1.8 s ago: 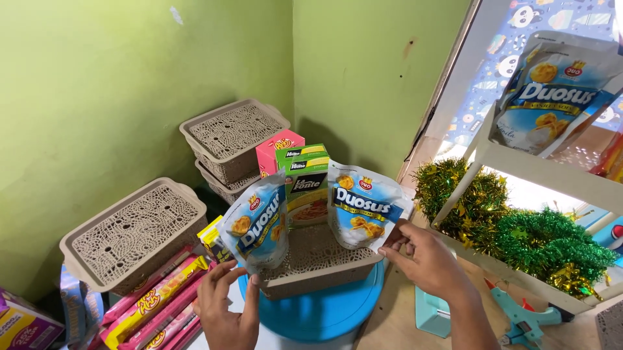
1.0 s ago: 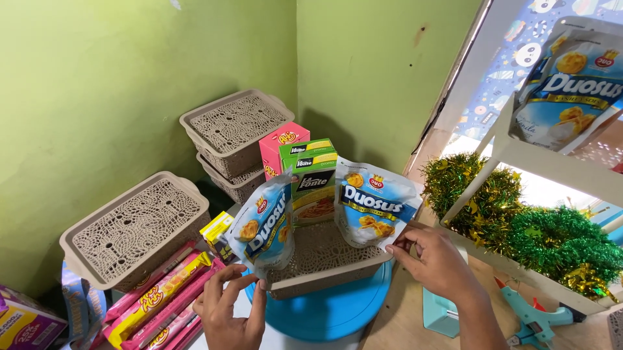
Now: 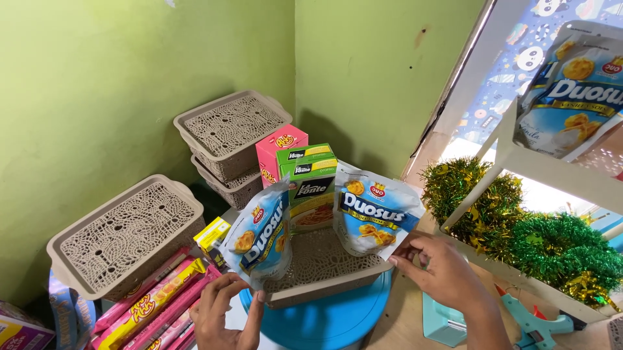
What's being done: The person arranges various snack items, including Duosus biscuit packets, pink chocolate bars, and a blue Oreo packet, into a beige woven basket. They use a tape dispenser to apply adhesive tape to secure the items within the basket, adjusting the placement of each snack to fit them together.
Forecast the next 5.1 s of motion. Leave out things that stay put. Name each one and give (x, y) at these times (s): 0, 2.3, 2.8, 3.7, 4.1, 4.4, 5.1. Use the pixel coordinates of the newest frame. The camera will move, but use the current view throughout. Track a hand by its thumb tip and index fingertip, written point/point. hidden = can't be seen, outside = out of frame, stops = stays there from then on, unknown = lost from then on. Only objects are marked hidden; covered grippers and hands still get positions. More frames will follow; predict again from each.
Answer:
Duosus biscuit pouch: (261, 236) (273, 267) stops
pink chocolate bar: hidden (197, 297) (169, 293) (290, 295) (295, 199) (339, 307) (409, 300)
pink chocolate bar: hidden hidden (184, 302) (344, 321) (428, 228) (385, 313) (452, 311)
left hand: (263, 291)/(249, 288) (188, 320)/(183, 301) (182, 314)/(167, 292) (327, 332)/(312, 295) (312, 222)/(312, 194) outside/(344, 306) (207, 260)/(207, 232)
right hand: (393, 261)/(404, 264) outside unknown

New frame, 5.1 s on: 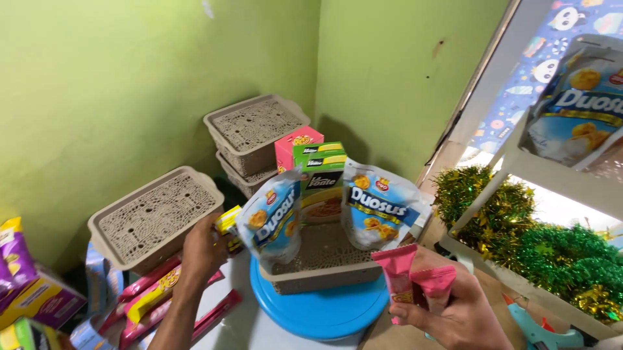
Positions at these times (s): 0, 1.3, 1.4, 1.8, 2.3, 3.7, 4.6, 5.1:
pink chocolate bar: (398, 280) (479, 239) (474, 238) (425, 249) (346, 167) (313, 171) (316, 174) (313, 176)
pink chocolate bar: (435, 289) (512, 263) (507, 262) (463, 267) (405, 187) (373, 142) (495, 118) (363, 124)
yellow and brown tea carton: (230, 228) (336, 220) (337, 223) (343, 226) (336, 228) stops
left hand: (223, 242)/(224, 218) (319, 228)/(327, 191) (323, 229)/(326, 193) (332, 232)/(329, 189) (337, 179)/(358, 124) (314, 164)/(317, 128) (319, 167)/(331, 133) (315, 164)/(331, 135)
right hand: (388, 309)/(402, 303) (464, 262)/(470, 275) (457, 261)/(488, 285) (416, 275)/(443, 298) (360, 214)/(366, 188) (381, 136)/(388, 102) (433, 169)/(416, 147) (355, 177)/(347, 124)

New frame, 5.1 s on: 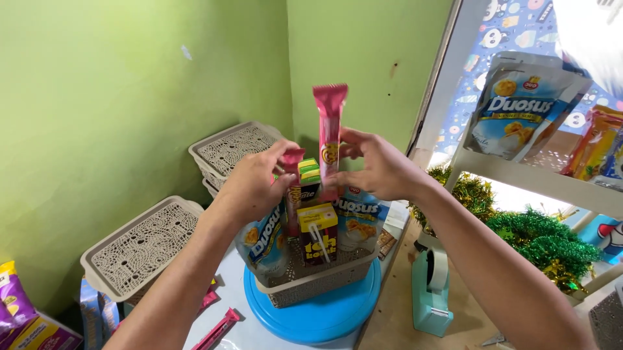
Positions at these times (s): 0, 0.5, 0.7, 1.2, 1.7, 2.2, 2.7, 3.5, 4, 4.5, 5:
pink chocolate bar: (329, 141) (312, 175) (310, 183) (320, 181) (324, 181) (322, 181) (318, 181) (314, 181) (316, 179) stops
yellow and brown tea carton: (318, 234) (318, 234) (318, 234) (318, 234) (318, 234) (318, 234) (318, 234) (315, 231) (305, 231) stops
left hand: (293, 178)/(304, 152) (292, 189)/(297, 168) (294, 185)/(295, 170) (289, 191)/(299, 152) (296, 179)/(294, 162) (300, 178)/(298, 157) (291, 178)/(295, 161) (314, 176)/(316, 161) (310, 175)/(319, 157) (301, 172)/(314, 158) (312, 186)/(315, 161)
right hand: (327, 185)/(316, 142) (313, 203)/(310, 173) (306, 167)/(292, 149) (323, 164)/(303, 147) (324, 161)/(305, 154) (330, 166)/(305, 156) (319, 171)/(302, 151) (321, 247)/(334, 228) (310, 246)/(324, 236) (310, 246)/(318, 249) (304, 250)/(320, 248)

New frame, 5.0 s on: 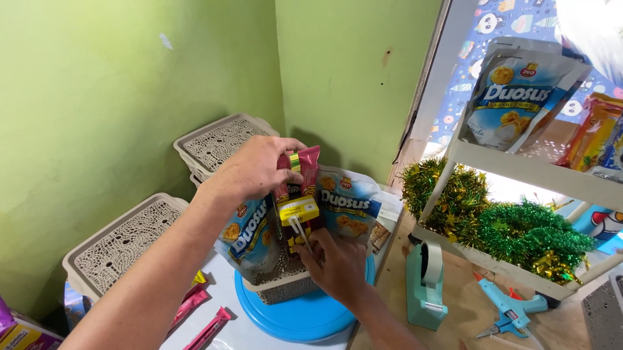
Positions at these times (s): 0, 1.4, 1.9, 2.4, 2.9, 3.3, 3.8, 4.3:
left hand: (304, 181)/(307, 154) (305, 166)/(314, 152) (277, 166)/(316, 153) (272, 169)/(316, 152) (280, 168)/(315, 151) (299, 202)/(306, 174) (307, 283)/(291, 251) (320, 307)/(305, 282)
right hand: (297, 248)/(314, 245) (285, 242)/(312, 210) (285, 242)/(313, 210) (286, 243)/(312, 210) (286, 243)/(313, 209) (296, 242)/(313, 209) (303, 256)/(326, 227) (318, 321)/(320, 305)

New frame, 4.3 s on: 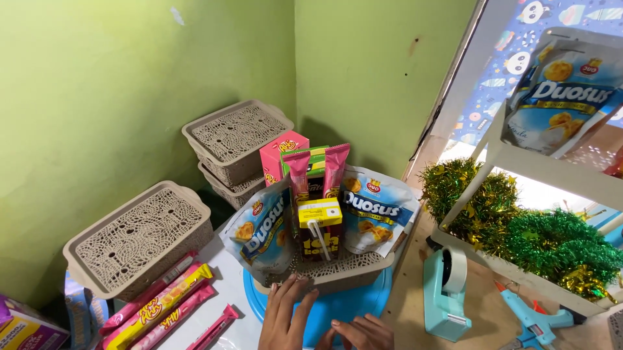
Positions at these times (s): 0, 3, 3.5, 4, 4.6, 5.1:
blue cookie packet: hidden outside outside (487, 91) (312, 117) (316, 119)
right hand: (333, 334)/(335, 317) outside unknown

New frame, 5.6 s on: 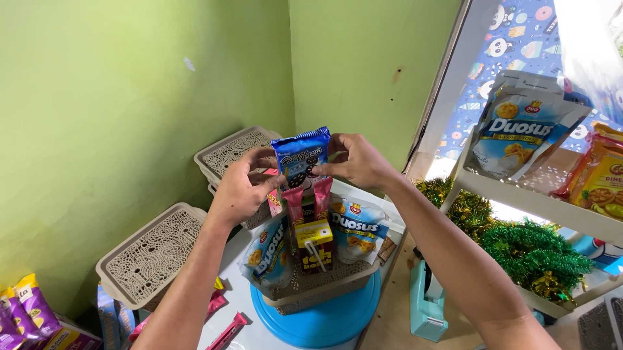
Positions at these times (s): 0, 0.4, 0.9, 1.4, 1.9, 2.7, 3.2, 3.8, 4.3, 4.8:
beige woven basket: (319, 288) (319, 288) (319, 288) (319, 288) (318, 287) (307, 277) (324, 294) stops
green La Fonte pasta boxes: (307, 203) (307, 203) (307, 203) (307, 203) (307, 203) (307, 203) (307, 203) (302, 255) stops
blue cookie packet: (302, 159) (304, 160) (305, 164) (304, 162) (305, 162) (292, 173) (296, 188) (297, 186) (301, 187) (298, 191)
left hand: (285, 178)/(276, 151) (287, 187)/(277, 156) (298, 208)/(282, 161) (298, 209)/(280, 163) (296, 184)/(282, 165) (287, 206)/(273, 202) (301, 229)/(293, 210) (297, 236)/(295, 216) (290, 253)/(276, 230) (293, 261)/(286, 238)
right hand: (314, 172)/(320, 155) (319, 163)/(323, 157) (321, 168)/(322, 159) (340, 166)/(345, 138) (314, 337)/(315, 322) (347, 297)/(348, 295) (408, 242)/(406, 243) (307, 233)/(331, 209) (300, 212)/(328, 179) (311, 211)/(331, 163)

